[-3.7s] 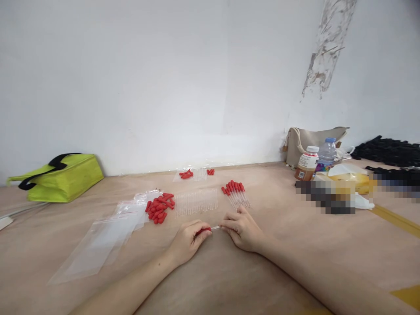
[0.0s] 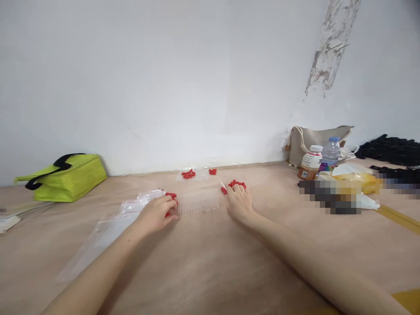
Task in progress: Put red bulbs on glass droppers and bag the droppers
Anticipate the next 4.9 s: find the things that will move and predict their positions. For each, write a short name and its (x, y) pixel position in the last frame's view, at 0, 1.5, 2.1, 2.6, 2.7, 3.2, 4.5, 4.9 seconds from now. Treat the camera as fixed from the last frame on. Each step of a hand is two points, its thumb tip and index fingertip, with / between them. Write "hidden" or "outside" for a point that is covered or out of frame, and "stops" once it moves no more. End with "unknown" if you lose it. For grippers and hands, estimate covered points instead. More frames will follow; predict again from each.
red rubber bulb: hidden (208, 226) (208, 224) (209, 228) (209, 228) (206, 232) (226, 188) (226, 188)
glass dropper tube: (224, 186) (222, 220) (220, 223) (220, 225) (220, 225) (218, 229) (231, 195) hidden
left hand: (176, 216)/(176, 215) (210, 228)/(212, 227) (210, 225)/(212, 226) (213, 229)/(215, 232) (212, 229)/(215, 231) (213, 231)/(211, 237) (207, 231)/(210, 229) (207, 231)/(211, 229)
right hand: (231, 196)/(229, 193) (230, 222)/(227, 223) (229, 223)/(223, 224) (228, 223)/(221, 225) (228, 223)/(222, 225) (226, 227)/(223, 231) (230, 193)/(232, 198) (231, 193)/(233, 197)

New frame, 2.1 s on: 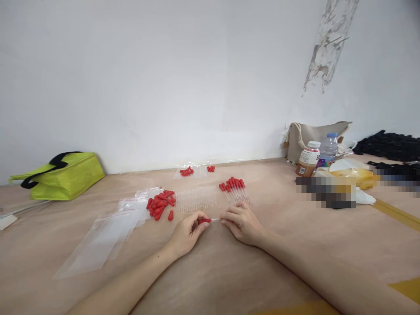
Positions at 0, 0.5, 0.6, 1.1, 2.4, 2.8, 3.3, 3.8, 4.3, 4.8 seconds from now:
red rubber bulb: (205, 220) (206, 224) (205, 224) (203, 229) (223, 184) (223, 185) hidden hidden hidden hidden
glass dropper tube: (217, 220) (217, 222) (217, 222) (215, 226) (228, 192) hidden hidden hidden hidden hidden
red rubber bulb: (171, 215) (171, 215) (171, 215) (171, 215) (171, 215) (171, 215) (171, 213) (186, 217) (203, 222) (202, 220)
glass dropper tube: hidden hidden hidden hidden hidden hidden hidden (215, 185) (216, 215) (214, 220)
left hand: (207, 222)/(209, 223) (209, 225)/(212, 228) (209, 226)/(212, 228) (210, 228)/(208, 234) (203, 227)/(207, 225) (204, 227)/(208, 225) (181, 213)/(172, 210) (171, 206)/(176, 200) (205, 224)/(208, 223) (206, 222)/(207, 223)
right hand: (225, 220)/(220, 220) (225, 219)/(218, 221) (225, 219)/(219, 222) (223, 224)/(220, 228) (228, 190)/(229, 195) (228, 190)/(231, 194) (217, 194)/(219, 190) (219, 188)/(219, 186) (225, 219)/(221, 220) (222, 221)/(218, 222)

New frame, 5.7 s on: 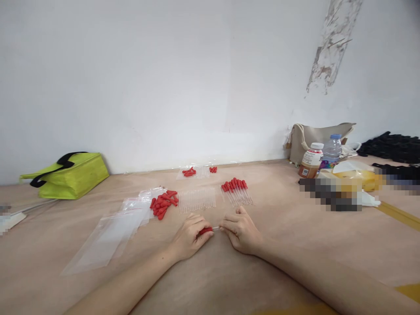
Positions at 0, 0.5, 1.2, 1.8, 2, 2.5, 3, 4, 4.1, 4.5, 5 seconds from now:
red rubber bulb: (205, 230) (207, 230) (234, 182) hidden hidden hidden hidden hidden hidden hidden hidden
glass dropper tube: hidden hidden hidden hidden hidden (218, 185) (234, 203) (223, 211) (220, 214) (217, 219) (218, 223)
left hand: (213, 232)/(212, 233) (212, 231)/(209, 234) (206, 227)/(211, 221) (208, 227)/(211, 225) (207, 227)/(211, 225) (189, 208)/(189, 211) (173, 203)/(177, 206) (203, 220)/(205, 223) (204, 221)/(205, 223) (207, 221)/(212, 222) (211, 225)/(213, 230)
right hand: (225, 226)/(221, 231) (221, 229)/(222, 230) (233, 187)/(235, 187) (225, 188)/(227, 193) (222, 191)/(224, 191) (222, 189)/(224, 189) (240, 206)/(242, 210) (232, 213)/(230, 216) (228, 217)/(226, 220) (225, 220)/(223, 223) (226, 221)/(223, 225)

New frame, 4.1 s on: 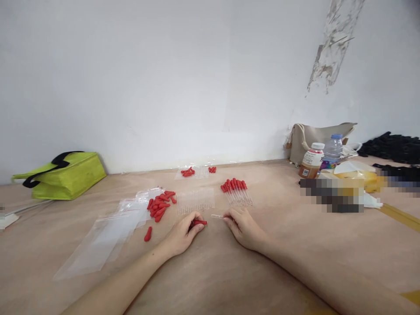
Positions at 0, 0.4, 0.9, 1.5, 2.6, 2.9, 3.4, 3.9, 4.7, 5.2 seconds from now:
red rubber bulb: (200, 222) (203, 221) (205, 228) (205, 231) (225, 184) (225, 185) hidden hidden hidden hidden
glass dropper tube: (219, 216) (216, 221) (217, 225) (216, 229) hidden hidden hidden hidden hidden hidden
red rubber bulb: (148, 234) (148, 234) (148, 234) (148, 234) (160, 231) (160, 232) (160, 231) (195, 222) (202, 230) (205, 226)
left hand: (202, 223)/(204, 225) (205, 223)/(210, 224) (209, 228)/(212, 233) (212, 233)/(212, 237) (160, 231)/(168, 225) (159, 234)/(163, 232) (158, 236)/(161, 232) (199, 224)/(203, 220) (205, 232)/(202, 228) (207, 228)/(212, 228)
right hand: (227, 219)/(225, 222) (224, 223)/(222, 225) (225, 223)/(221, 227) (223, 228)/(221, 233) (227, 190)/(229, 189) (227, 190)/(228, 192) (215, 194)/(218, 195) (216, 197)/(216, 194) (229, 222)/(226, 225) (228, 224)/(224, 225)

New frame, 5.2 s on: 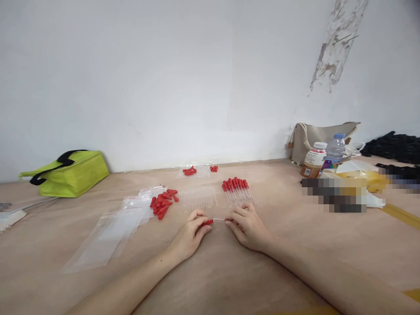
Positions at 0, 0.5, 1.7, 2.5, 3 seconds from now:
red rubber bulb: (209, 222) (208, 226) (209, 231) (220, 185) (219, 187)
glass dropper tube: (220, 220) (218, 226) (217, 229) (223, 194) hidden
left hand: (209, 225)/(214, 226) (211, 226)/(214, 232) (213, 234)/(212, 236) (203, 226)/(207, 223) (204, 226)/(207, 223)
right hand: (230, 222)/(226, 223) (226, 225)/(220, 226) (222, 228)/(222, 233) (224, 191)/(224, 189) (219, 192)/(221, 192)

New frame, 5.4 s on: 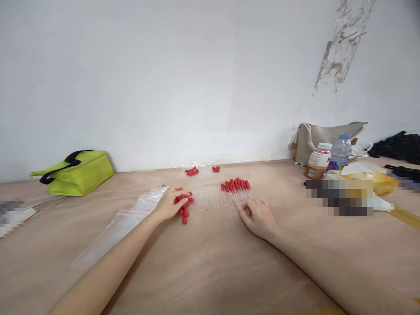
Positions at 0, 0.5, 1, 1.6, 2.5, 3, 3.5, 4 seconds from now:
red rubber bulb: hidden (189, 195) (203, 220) (204, 221) (204, 230) (206, 231) (212, 208) (228, 185)
glass dropper tube: (238, 206) (238, 204) (223, 210) (217, 222) (217, 228) (216, 230) (223, 215) hidden
left hand: (187, 198)/(189, 196) (193, 198)/(194, 199) (205, 224)/(206, 222) (207, 225)/(210, 220) (211, 230)/(212, 233) (212, 234)/(214, 234) (202, 225)/(207, 207) (202, 230)/(208, 225)
right hand: (242, 208)/(245, 212) (242, 207)/(245, 211) (232, 214)/(225, 213) (227, 224)/(222, 225) (226, 227)/(225, 232) (224, 228)/(223, 233) (228, 217)/(229, 222) (232, 190)/(233, 188)

